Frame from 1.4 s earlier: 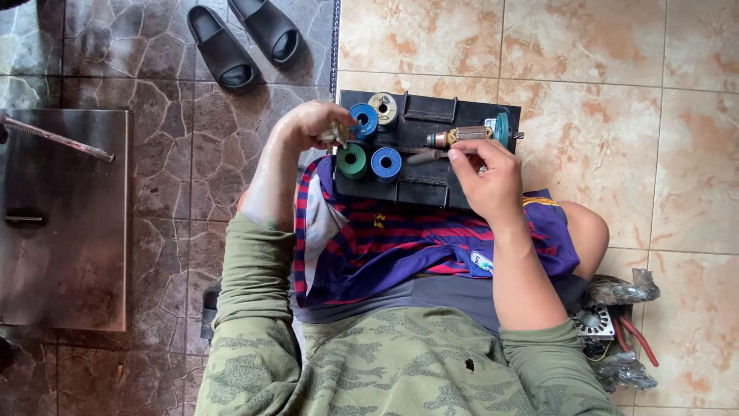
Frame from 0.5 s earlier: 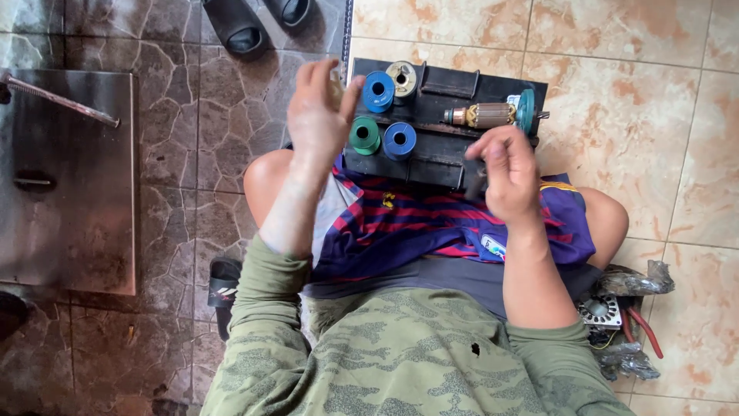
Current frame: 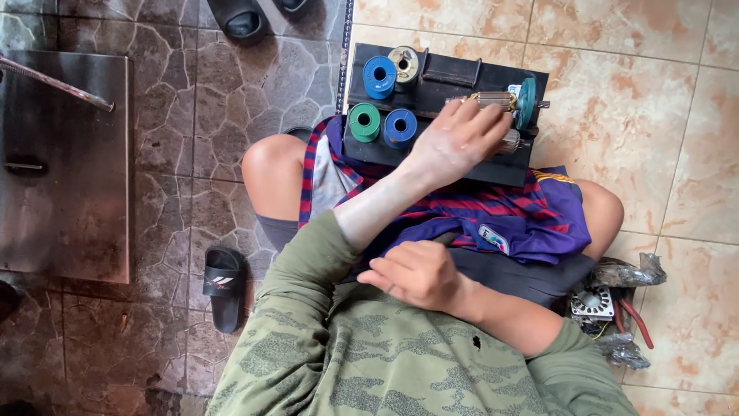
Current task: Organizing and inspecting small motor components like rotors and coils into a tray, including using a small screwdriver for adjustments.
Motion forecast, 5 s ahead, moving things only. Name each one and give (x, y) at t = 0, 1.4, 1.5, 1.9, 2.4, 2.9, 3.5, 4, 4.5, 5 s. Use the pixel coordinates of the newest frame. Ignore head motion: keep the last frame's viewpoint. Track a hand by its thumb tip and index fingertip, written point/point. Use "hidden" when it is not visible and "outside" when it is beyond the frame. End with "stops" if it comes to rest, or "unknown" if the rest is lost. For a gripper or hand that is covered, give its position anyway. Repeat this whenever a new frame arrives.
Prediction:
cream plastic motor end housing: hidden hidden hidden (453, 152) (440, 95) (431, 90) stops
thin screwdriver-like tool with dark handle: hidden hidden hidden hidden hidden hidden (491, 213) (484, 139) hidden hidden
left hand: (507, 135)/(505, 119) (507, 178)/(510, 161) (506, 172)/(506, 132) (475, 176)/(463, 119) (388, 175)/(385, 152) (386, 187)/(388, 161) (465, 225)/(461, 222) (430, 204)/(428, 177) (414, 216)/(418, 185) (415, 218)/(419, 187)
right hand: (364, 270)/(375, 264) (402, 214)/(406, 201) (476, 181)/(481, 176) (435, 194)/(468, 133) (425, 109)/(453, 85) (441, 111)/(467, 87) (487, 206)/(476, 197) (470, 153)/(462, 165) (510, 97)/(506, 78) (480, 80)/(474, 79)

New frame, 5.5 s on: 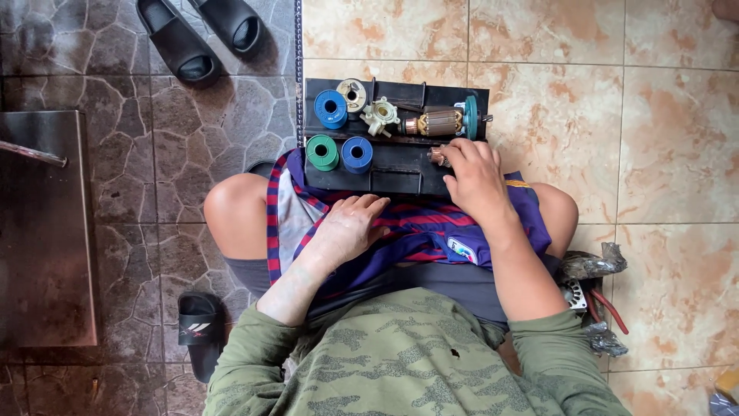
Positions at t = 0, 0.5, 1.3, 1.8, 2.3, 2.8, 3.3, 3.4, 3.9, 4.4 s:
small rotor with copper commutator: (441, 156) (427, 176) (401, 186) (405, 177) (408, 177) (407, 175) (409, 163) (411, 167) (409, 208) (398, 192)
thin screwdriver-like tool with dark handle: hidden hidden hidden hidden hidden hidden (420, 64) (440, 61) (427, 199) (409, 195)
left hand: (386, 233)/(387, 202) (427, 229)/(417, 164) (399, 208)/(390, 183) (402, 185)/(394, 168) (403, 186)/(396, 167) (402, 190)/(395, 165) (403, 183)/(398, 149) (404, 187)/(400, 153) (410, 218)/(415, 200) (414, 208)/(403, 182)
right hand: (448, 181)/(442, 151) (421, 193)/(435, 162) (422, 104)/(420, 104) (412, 109)/(439, 92) (431, 107)/(427, 105) (434, 103)/(435, 101) (432, 87)/(434, 72) (444, 82)/(447, 68) (441, 203)/(426, 206) (419, 195)/(419, 201)

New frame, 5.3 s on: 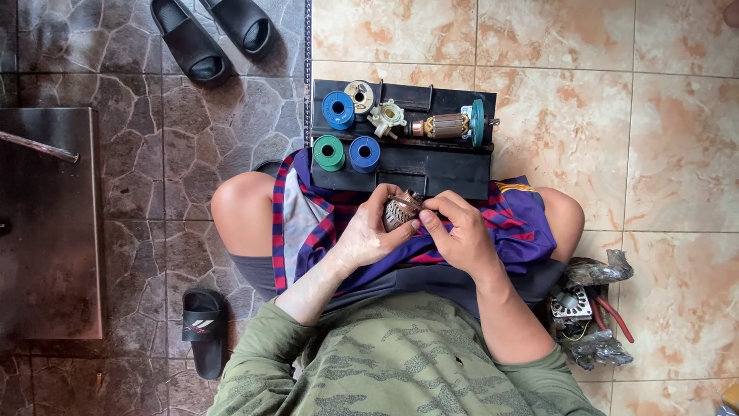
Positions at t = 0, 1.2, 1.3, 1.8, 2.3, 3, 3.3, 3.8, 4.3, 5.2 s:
small rotor with copper commutator: (400, 211) (393, 214) (389, 211) (395, 212) (394, 210) (391, 207) (387, 203) (394, 207) (395, 205) (389, 202)
left hand: (418, 228)/(406, 202) (410, 228)/(397, 213) (407, 226)/(395, 211) (408, 234)/(403, 213) (405, 233)/(401, 210) (409, 228)/(400, 203) (405, 225)/(395, 199) (409, 226)/(397, 203) (411, 224)/(399, 202) (402, 223)/(392, 199)
right hand: (423, 210)/(420, 214) (410, 212)/(415, 216) (417, 209)/(421, 210) (417, 207)/(424, 213) (411, 208)/(419, 213) (418, 207)/(426, 209) (411, 204)/(420, 206) (413, 207)/(424, 211) (407, 206)/(419, 211) (416, 199)/(428, 203)

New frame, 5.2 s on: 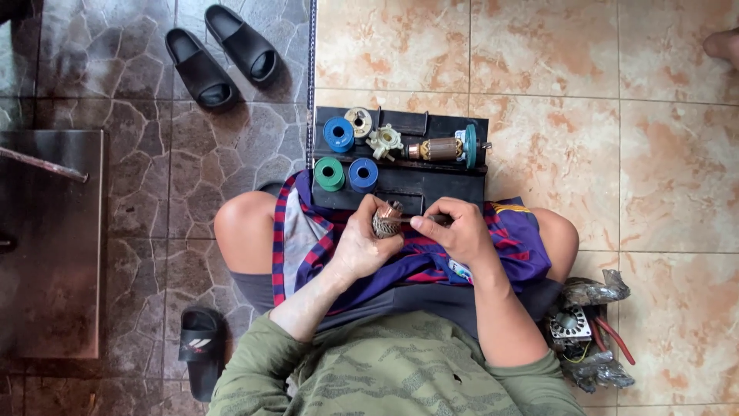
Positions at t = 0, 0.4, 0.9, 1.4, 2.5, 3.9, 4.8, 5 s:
thin screwdriver-like tool with dark handle: (410, 220) (393, 229) (406, 221) (406, 217) (406, 224) hidden (412, 228) (416, 210)
left hand: (399, 241)/(389, 218) (407, 248)/(396, 227) (400, 242)/(393, 220) (395, 239)/(387, 219) (407, 244)/(396, 222) (400, 250)/(386, 222) (406, 251)/(399, 231) (408, 243)/(398, 219)
right hand: (412, 218)/(424, 223) (397, 228)/(409, 236) (408, 223)/(419, 227) (408, 217)/(420, 223) (406, 221)/(421, 230) (442, 198)/(443, 213) (404, 226)/(418, 232) (419, 208)/(430, 218)

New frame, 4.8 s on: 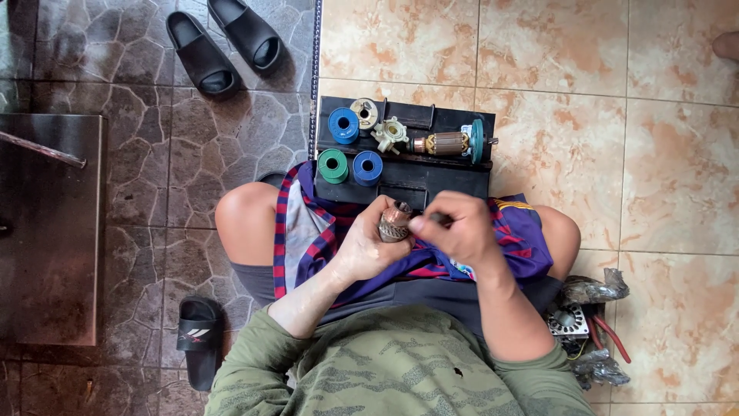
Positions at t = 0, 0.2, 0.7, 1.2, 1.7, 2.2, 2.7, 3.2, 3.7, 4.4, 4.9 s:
small rotor with copper commutator: (394, 224) (389, 218) (383, 221) (390, 229) (390, 224) (391, 218) (391, 220) (389, 220) (387, 215) (404, 196) (406, 192)
thin screwdriver-like tool with dark handle: (418, 222) (422, 204) (426, 213) (406, 227) (403, 222) (407, 211) (402, 219) (415, 215) (398, 212) (443, 185) (422, 202)
left hand: (411, 245)/(403, 224) (413, 236)/(403, 212) (406, 246)/(400, 222) (407, 251)/(408, 237) (403, 245)/(403, 231) (406, 232)/(391, 215) (405, 237)/(394, 220) (405, 243)/(394, 211) (400, 236)/(388, 207) (408, 219)/(395, 194) (412, 209)/(394, 184)
right hand: (410, 219)/(424, 225) (425, 201)/(436, 212) (439, 208)/(428, 217) (407, 218)/(410, 228) (408, 212)/(412, 224) (414, 206)/(422, 219) (410, 215)/(418, 226) (423, 205)/(427, 221) (405, 207)/(411, 222) (455, 209)/(444, 205) (433, 222)/(430, 207)

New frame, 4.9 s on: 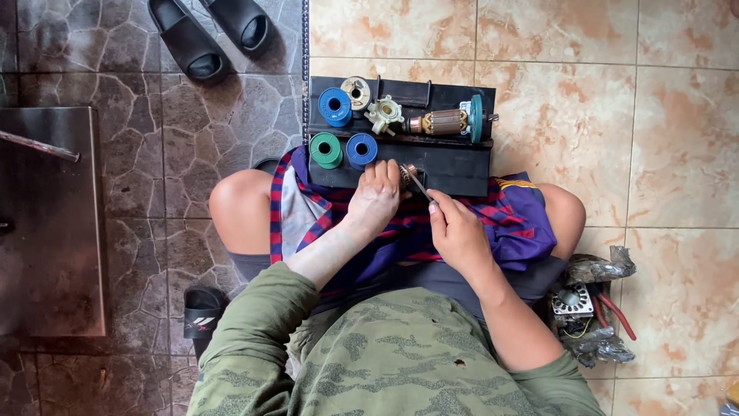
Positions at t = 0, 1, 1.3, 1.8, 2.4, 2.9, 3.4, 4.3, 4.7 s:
thin screwdriver-like tool with dark handle: (420, 186) (413, 175) (414, 171) (418, 179) (419, 185) (418, 175) (417, 185) (418, 192) (420, 176)
right hand: (432, 207)/(428, 191) (421, 198)/(421, 188) (422, 193)/(420, 183) (426, 202)/(424, 191) (426, 206)/(426, 196) (427, 196)/(426, 186) (424, 209)/(424, 196) (418, 215)/(424, 208) (421, 202)/(427, 197)

